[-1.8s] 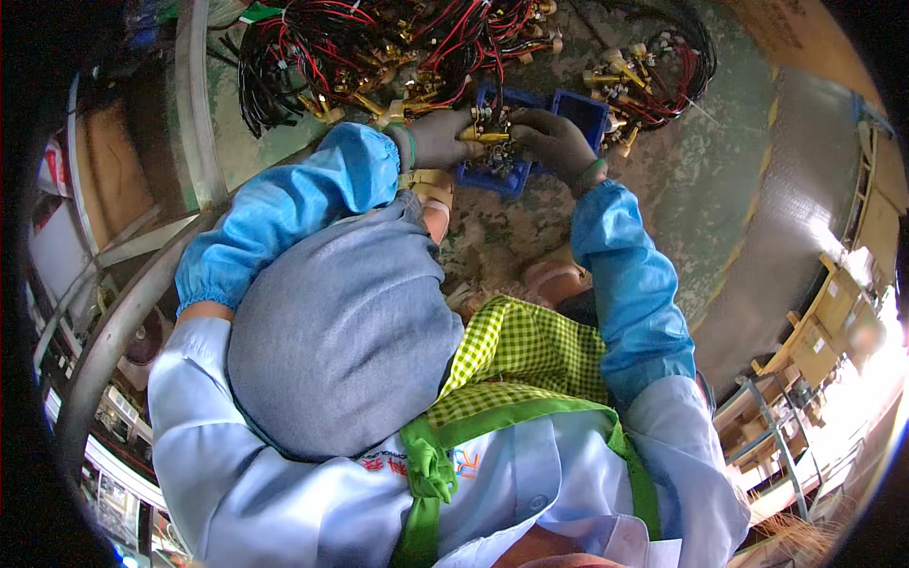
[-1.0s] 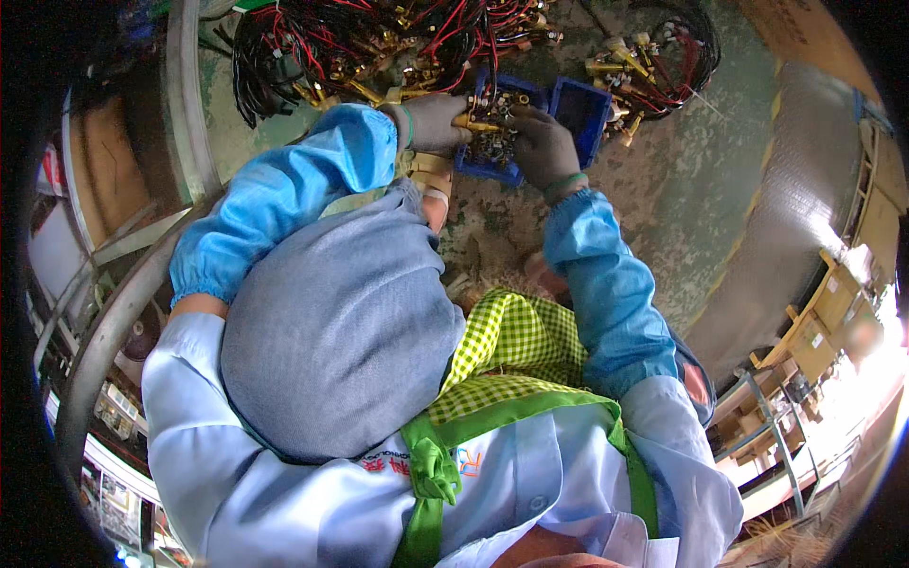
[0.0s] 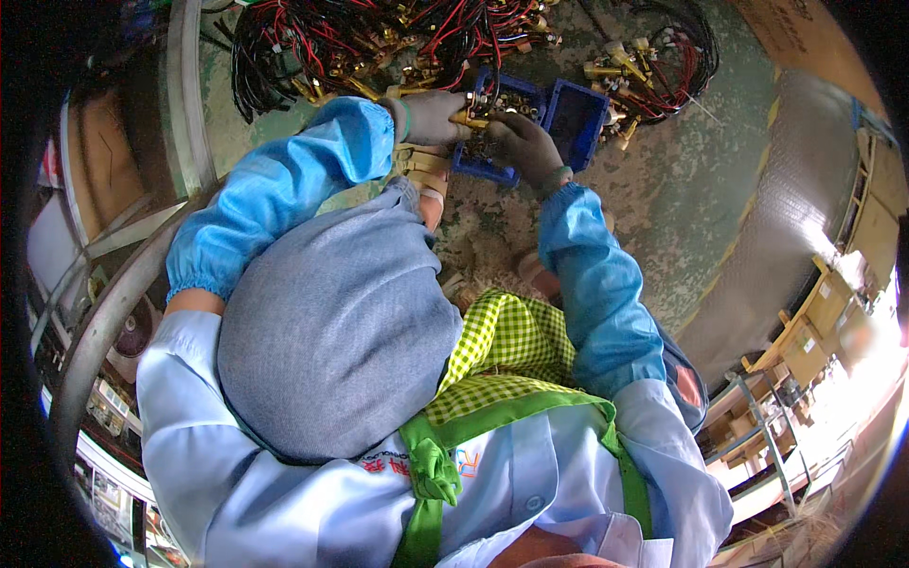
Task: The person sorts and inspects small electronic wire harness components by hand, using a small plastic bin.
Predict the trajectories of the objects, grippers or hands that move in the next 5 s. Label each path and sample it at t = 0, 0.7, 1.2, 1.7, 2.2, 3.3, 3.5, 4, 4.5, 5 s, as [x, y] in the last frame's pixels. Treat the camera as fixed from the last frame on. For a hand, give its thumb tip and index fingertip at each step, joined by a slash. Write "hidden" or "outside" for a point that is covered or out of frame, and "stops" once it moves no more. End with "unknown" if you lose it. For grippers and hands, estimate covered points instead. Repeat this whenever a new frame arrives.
red and black wire harness with brass terminals: [479, 119] [499, 95] [496, 94] [500, 99] [486, 96] hidden hidden hidden hidden hidden
left hand: [471, 136]/[472, 112] [456, 120]/[482, 99] [460, 120]/[478, 102] [463, 120]/[477, 103] [457, 110]/[476, 83] [497, 113]/[495, 106] [495, 124]/[483, 113] [490, 127]/[474, 112] [487, 125]/[469, 107] [494, 132]/[482, 111]
right hand: [495, 129]/[493, 120] [512, 135]/[501, 109] [528, 133]/[522, 114] [505, 134]/[504, 117] [546, 87]/[557, 74] [509, 109]/[498, 103] [531, 130]/[524, 117] [518, 135]/[509, 117] [526, 128]/[522, 101] [510, 139]/[504, 119]

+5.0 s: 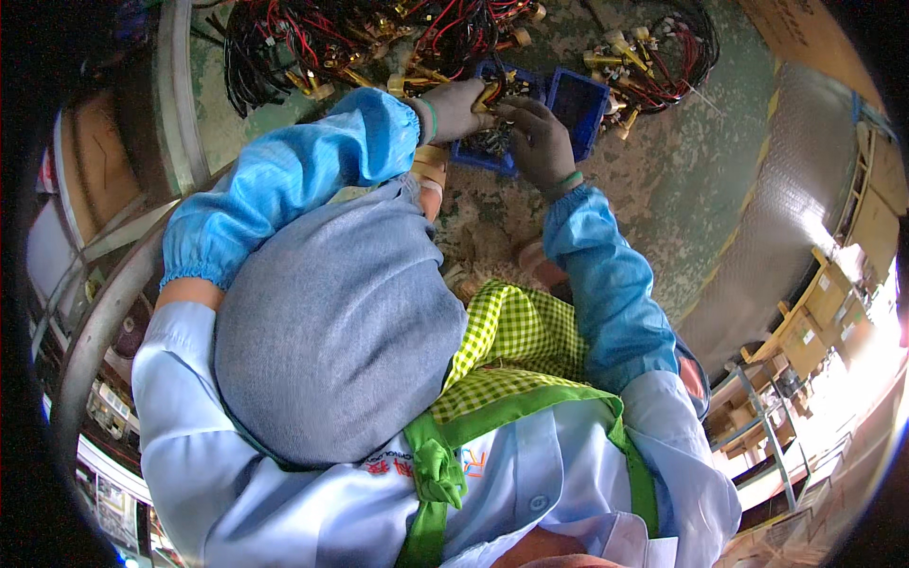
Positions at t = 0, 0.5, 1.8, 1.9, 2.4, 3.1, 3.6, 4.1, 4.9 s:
red and black wire harness with brass terminals: [491, 89] [492, 88] [492, 85] [493, 84] [490, 83] [489, 86] [488, 89] [407, 60] hidden
left hand: [495, 120]/[482, 99] [493, 119]/[484, 93] [465, 124]/[476, 97] [464, 124]/[475, 96] [463, 123]/[475, 97] [460, 125]/[474, 96] [460, 126]/[470, 99] [369, 63]/[390, 36] [497, 69]/[514, 90]
right hand: [511, 127]/[505, 107] [516, 125]/[512, 106] [533, 99]/[519, 82] [536, 97]/[522, 80] [534, 100]/[520, 95] [531, 99]/[519, 86] [514, 90]/[511, 84] [575, 113]/[580, 107] [512, 71]/[532, 47]

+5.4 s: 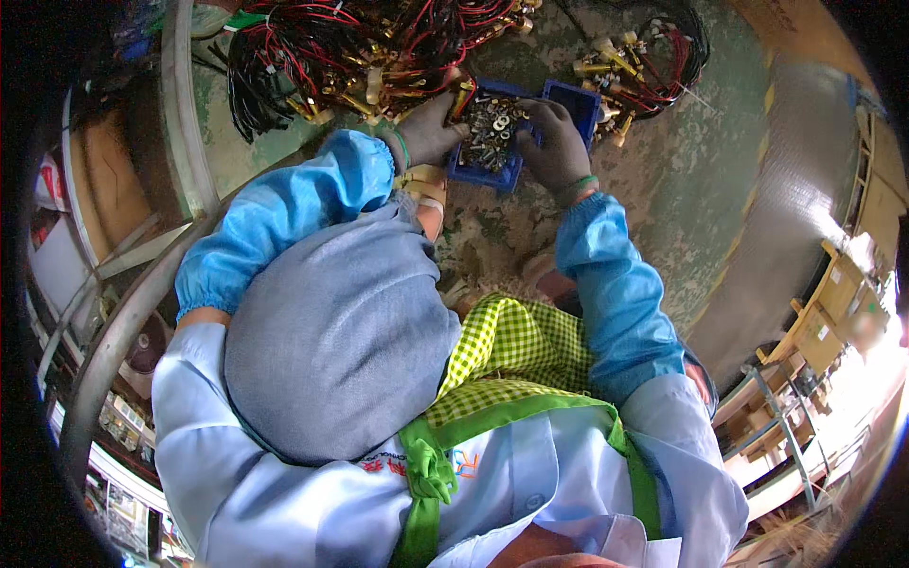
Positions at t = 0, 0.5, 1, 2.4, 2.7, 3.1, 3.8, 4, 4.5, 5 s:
red and black wire harness with brass terminals: [463, 95] [479, 102] [480, 105] [484, 106] [485, 106] [487, 110] [467, 105] [421, 82] hidden hidden
left hand: [468, 128]/[458, 101] [478, 127]/[469, 98] [481, 137]/[467, 110] [452, 132]/[475, 106] [450, 132]/[475, 108] [450, 134]/[474, 111] [440, 129]/[458, 104] [394, 96]/[404, 69] [368, 67]/[378, 26] [480, 127]/[489, 98]
right hand: [524, 131]/[525, 105] [512, 142]/[503, 128] [509, 142]/[506, 118] [530, 124]/[522, 104] [525, 121]/[519, 110] [525, 121]/[516, 115] [548, 107]/[535, 112] [580, 119]/[577, 122] [513, 39]/[535, 24] [493, 104]/[496, 90]

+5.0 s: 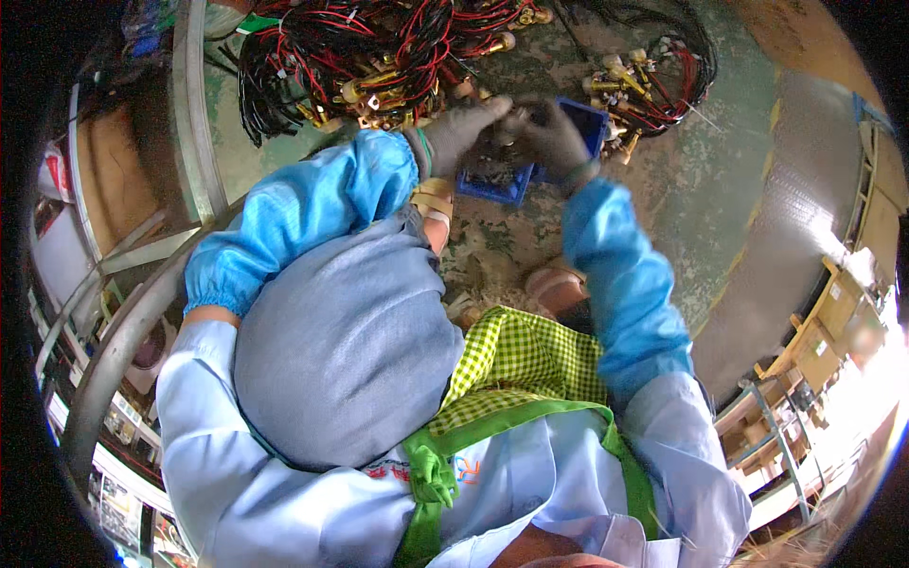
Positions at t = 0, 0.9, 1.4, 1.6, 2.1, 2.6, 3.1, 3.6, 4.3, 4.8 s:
red and black wire harness with brass terminals: [506, 114] [497, 115] [494, 117] [498, 116] [498, 121] [492, 116] [491, 119] [484, 114] [488, 109] [450, 100]
left hand: [498, 140]/[509, 112] [495, 151]/[489, 123] [493, 156]/[492, 128] [492, 159]/[492, 130] [503, 152]/[503, 118] [466, 154]/[471, 134] [463, 154]/[470, 130] [454, 155]/[462, 133] [461, 144]/[475, 127] [418, 119]/[440, 91]
right hand: [511, 118]/[515, 103] [525, 158]/[514, 138] [527, 155]/[519, 133] [527, 158]/[512, 131] [531, 146]/[534, 121] [533, 131]/[517, 109] [531, 131]/[521, 123] [529, 131]/[521, 115] [498, 122]/[492, 123] [568, 117]/[571, 116]

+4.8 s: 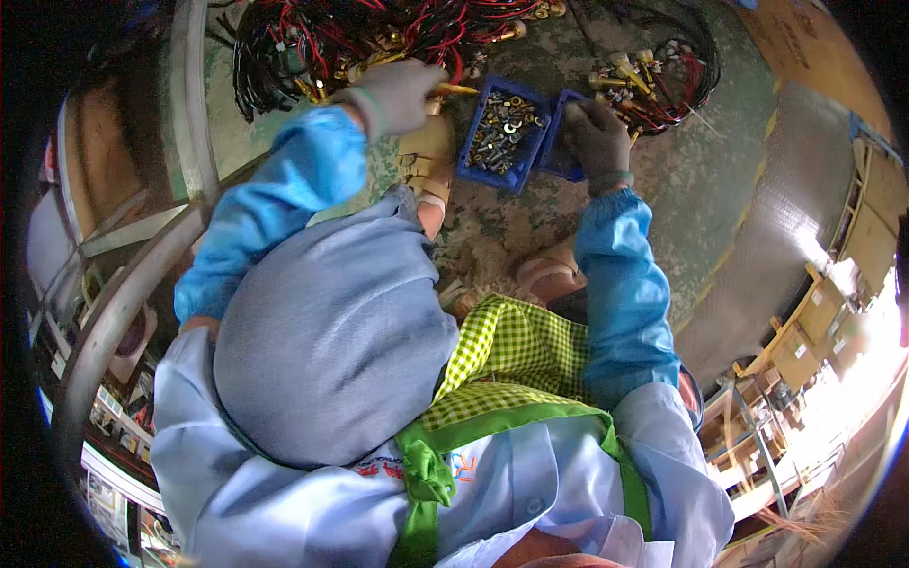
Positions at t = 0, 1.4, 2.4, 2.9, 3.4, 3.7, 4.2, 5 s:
red and black wire harness with brass terminals: hidden [487, 82] [482, 99] [481, 98] [483, 100] [484, 97] [485, 95] [495, 99]
left hand: [415, 103]/[438, 76] [486, 92]/[490, 95] [482, 125]/[479, 77] [477, 122]/[472, 69] [482, 122]/[480, 74] [482, 121]/[479, 74] [485, 120]/[483, 71] [504, 117]/[497, 83]
right hand: [567, 108]/[569, 108] [520, 73]/[501, 68] [534, 121]/[525, 111] [531, 120]/[522, 98] [524, 126]/[516, 120] [529, 122]/[518, 107] [530, 117]/[524, 102] [522, 101]/[524, 104]

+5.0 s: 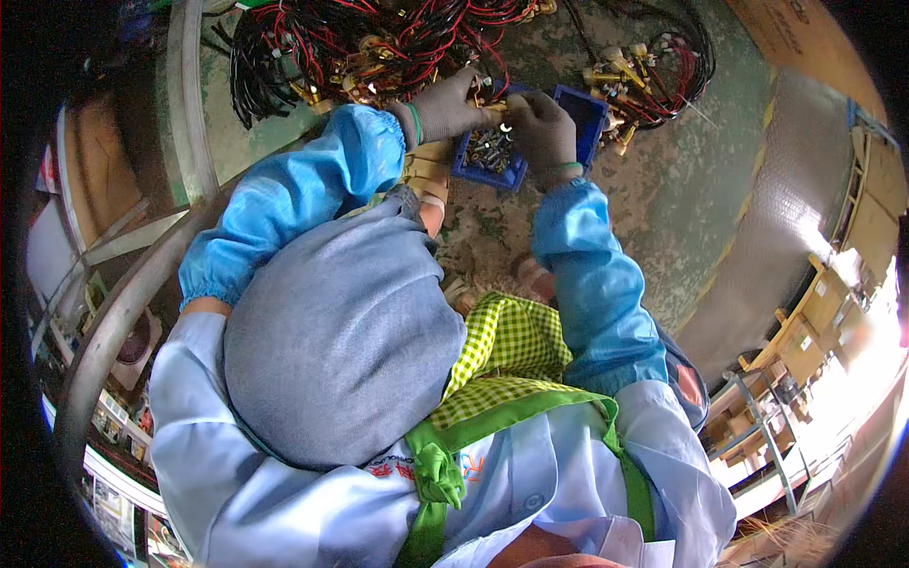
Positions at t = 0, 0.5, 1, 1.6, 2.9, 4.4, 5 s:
red and black wire harness with brass terminals: [487, 97] [498, 88] [489, 78] [482, 76] [359, 46] hidden hidden
left hand: [496, 114]/[489, 81] [500, 92]/[500, 89] [477, 125]/[490, 93] [473, 123]/[493, 96] [358, 51]/[353, 23] [489, 112]/[473, 101] [489, 113]/[465, 102]
right hand: [513, 98]/[516, 101] [557, 78]/[546, 79] [546, 114]/[549, 91] [542, 126]/[530, 104] [534, 33]/[532, 7] [522, 142]/[512, 125] [522, 139]/[513, 127]

